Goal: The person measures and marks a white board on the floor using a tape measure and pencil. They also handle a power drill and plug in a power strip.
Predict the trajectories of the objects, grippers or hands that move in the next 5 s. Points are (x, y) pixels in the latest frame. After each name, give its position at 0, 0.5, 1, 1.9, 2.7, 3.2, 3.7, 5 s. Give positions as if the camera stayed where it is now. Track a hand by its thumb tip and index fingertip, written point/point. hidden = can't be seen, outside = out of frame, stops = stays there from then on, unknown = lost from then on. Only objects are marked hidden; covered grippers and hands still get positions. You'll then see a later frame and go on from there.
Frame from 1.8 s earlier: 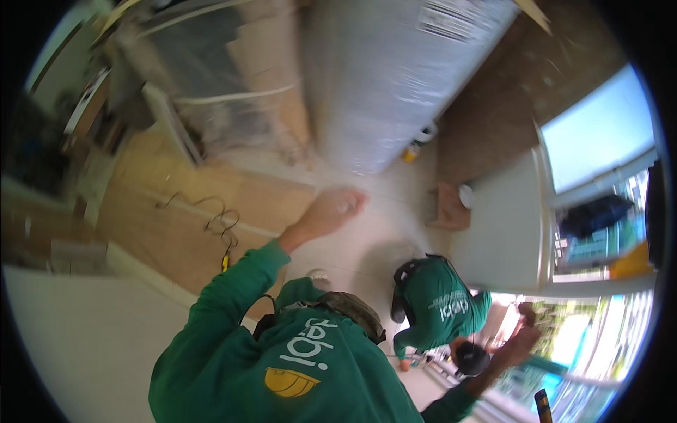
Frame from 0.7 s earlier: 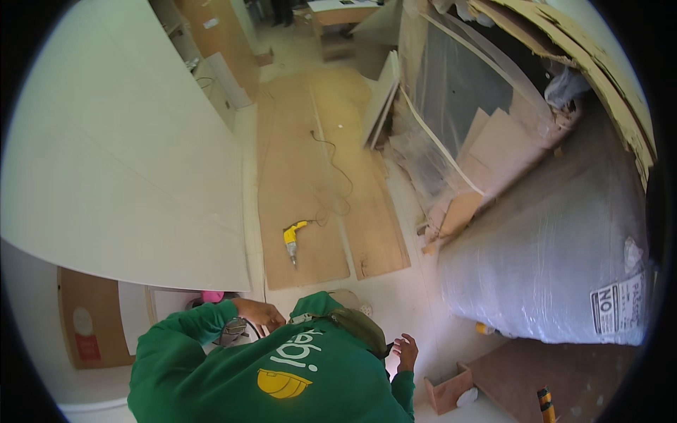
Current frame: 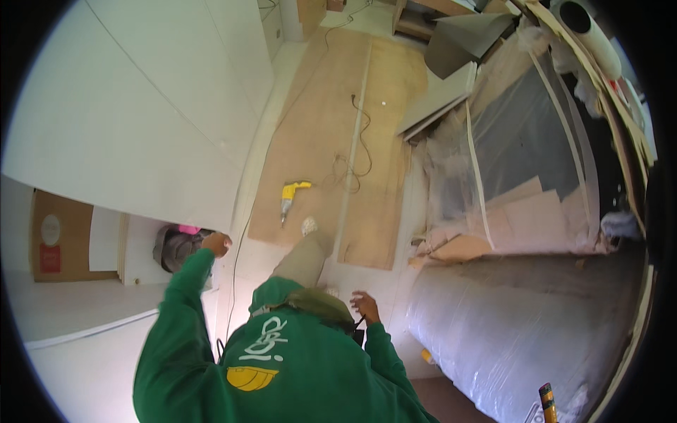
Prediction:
white rectangular board: (436, 100) (436, 100) (436, 100) (440, 91) (432, 83) (426, 86) (408, 127) (336, 252)
left hand: (228, 250)/(229, 248) (295, 217)/(298, 217) (285, 190)/(288, 189) (366, 129)/(365, 128) (360, 118)/(360, 118) (354, 103)/(354, 105) (414, 110)/(413, 126) (304, 260)/(304, 260)
right hand: (353, 300)/(351, 293) (383, 230)/(380, 226) (421, 128)/(423, 123) (454, 82)/(464, 78) (437, 70)/(441, 74) (439, 77)/(444, 78) (428, 128)/(436, 128) (368, 334)/(369, 328)

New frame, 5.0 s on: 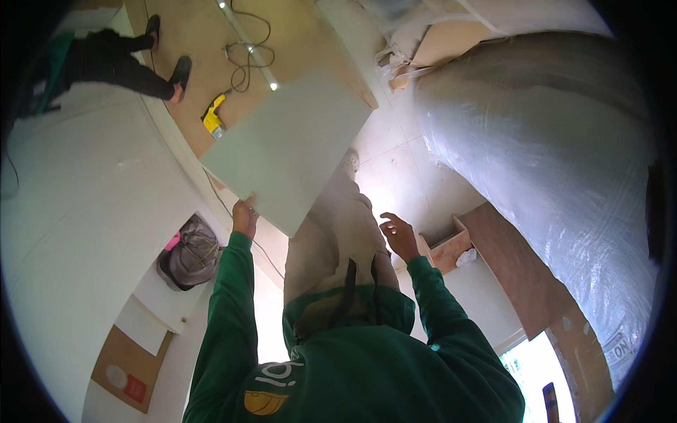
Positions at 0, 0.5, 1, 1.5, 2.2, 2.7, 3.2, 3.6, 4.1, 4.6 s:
yellow power drill: (212, 119) (212, 119) (212, 119) (212, 119) (212, 119) (212, 119) (210, 123) (208, 136) (294, 170) (382, 144)
left hand: (253, 194)/(256, 191) (247, 207)/(249, 204) (266, 201)/(266, 197) (260, 191)/(262, 190) (253, 188)/(254, 188) (238, 160)/(228, 162) (223, 127)/(208, 133) (219, 138)/(200, 139) (280, 166)/(289, 156) (346, 160)/(343, 148)
right hand: (383, 227)/(381, 218) (386, 287)/(393, 285) (368, 162)/(367, 163) (344, 136)/(351, 141) (342, 142)/(347, 144) (283, 130)/(275, 120) (275, 135)/(271, 123) (275, 136)/(271, 124) (337, 147)/(334, 133) (391, 151)/(385, 129)

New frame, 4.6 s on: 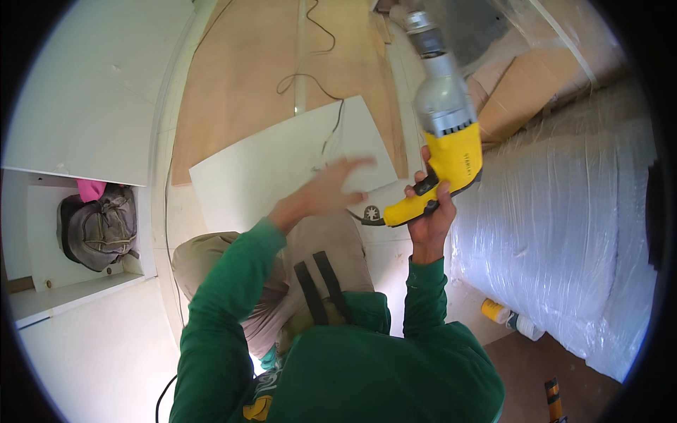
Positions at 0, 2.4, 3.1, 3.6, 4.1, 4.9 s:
yellow power drill: (452, 143) (400, 237) (400, 237) (400, 237) (400, 237) hidden
drill cord plug: hidden (230, 122) (224, 119) (245, 104) (245, 104) (207, 153)
right hand: (449, 184)/(443, 153) (321, 208)/(326, 217) (302, 184)/(302, 188) (268, 187)/(277, 193) (323, 143)/(302, 142) (184, 203)/(197, 208)

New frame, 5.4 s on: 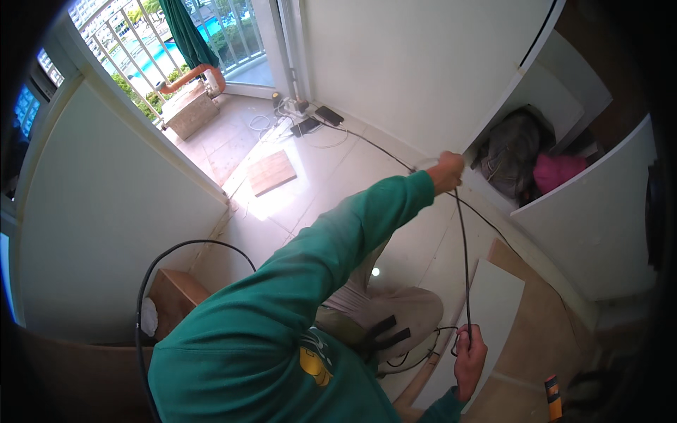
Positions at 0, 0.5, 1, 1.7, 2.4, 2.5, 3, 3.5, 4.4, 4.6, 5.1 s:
drill cord plug: (455, 161) (292, 111) (241, 80) (303, 155) (313, 171) (313, 173) stops
black smartphone: (329, 115) (329, 115) (329, 115) (329, 115) (329, 115) (347, 118) (348, 118) (356, 119) stops
black charger adapter: (303, 106) (303, 106) (303, 106) (303, 106) (303, 106) (303, 106) (303, 106) (303, 106) (321, 107) (321, 107) (329, 95)
left hand: (453, 159)/(454, 162) (292, 107)/(291, 107) (230, 85)/(237, 84) (302, 149)/(299, 150) (307, 161)/(305, 159) stops
right hand: (465, 331)/(460, 335) (475, 275)/(475, 282) (415, 230)/(416, 233) (431, 251)/(433, 247) (362, 136)/(368, 121) (356, 131)/(363, 115) (355, 131)/(358, 112) (336, 114)/(329, 102) (327, 108)/(317, 108) (325, 107)/(317, 108) (334, 101)/(334, 96)

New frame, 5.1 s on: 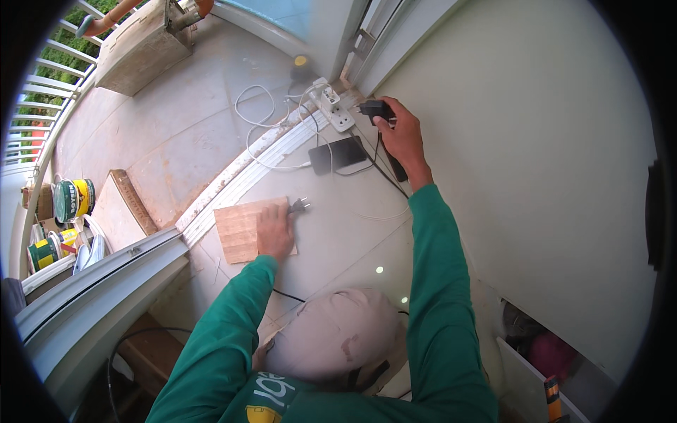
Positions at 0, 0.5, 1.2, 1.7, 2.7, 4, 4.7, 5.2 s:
drill cord plug: (299, 205) (301, 202) (334, 118) (332, 111) (318, 104) hidden hidden hidden
black charger adapter: (376, 110) (387, 193) (389, 199) (389, 199) (389, 199) hidden hidden hidden
left hand: (291, 216)/(287, 206) (293, 213)/(289, 204) (332, 121)/(329, 115) (329, 107)/(329, 105) (318, 106)/(317, 100) (477, 394)/(480, 390) outside outside
right hand: (379, 117)/(382, 102) (388, 196)/(396, 190) (373, 256)/(389, 248) (373, 257)/(387, 249) (369, 256)/(384, 246) outside outside outside

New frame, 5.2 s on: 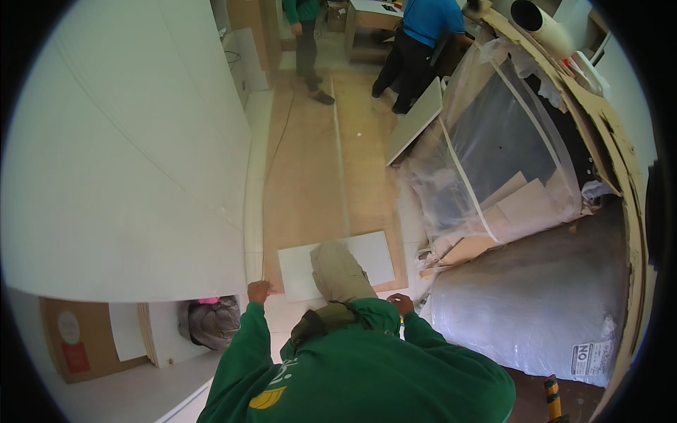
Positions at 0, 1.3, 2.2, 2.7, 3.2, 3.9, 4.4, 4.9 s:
dusty gray flexible sheet: hidden hidden (472, 51) (472, 51) (472, 51) (472, 51) (469, 33) (482, 22)
left hand: (263, 283)/(266, 284) (287, 144)/(287, 146) (303, 91)/(305, 93) (340, 81)/(337, 87) (363, 67)/(361, 72) (435, 46)/(437, 51) (458, 32)/(459, 35) (479, 16)/(481, 19)
right hand: (382, 301)/(382, 299) (365, 153)/(359, 155) (344, 145)/(345, 151) (396, 101)/(396, 100) (402, 73)/(402, 75) (458, 58)/(459, 63) (466, 51)/(468, 54) (471, 63)/(476, 63)

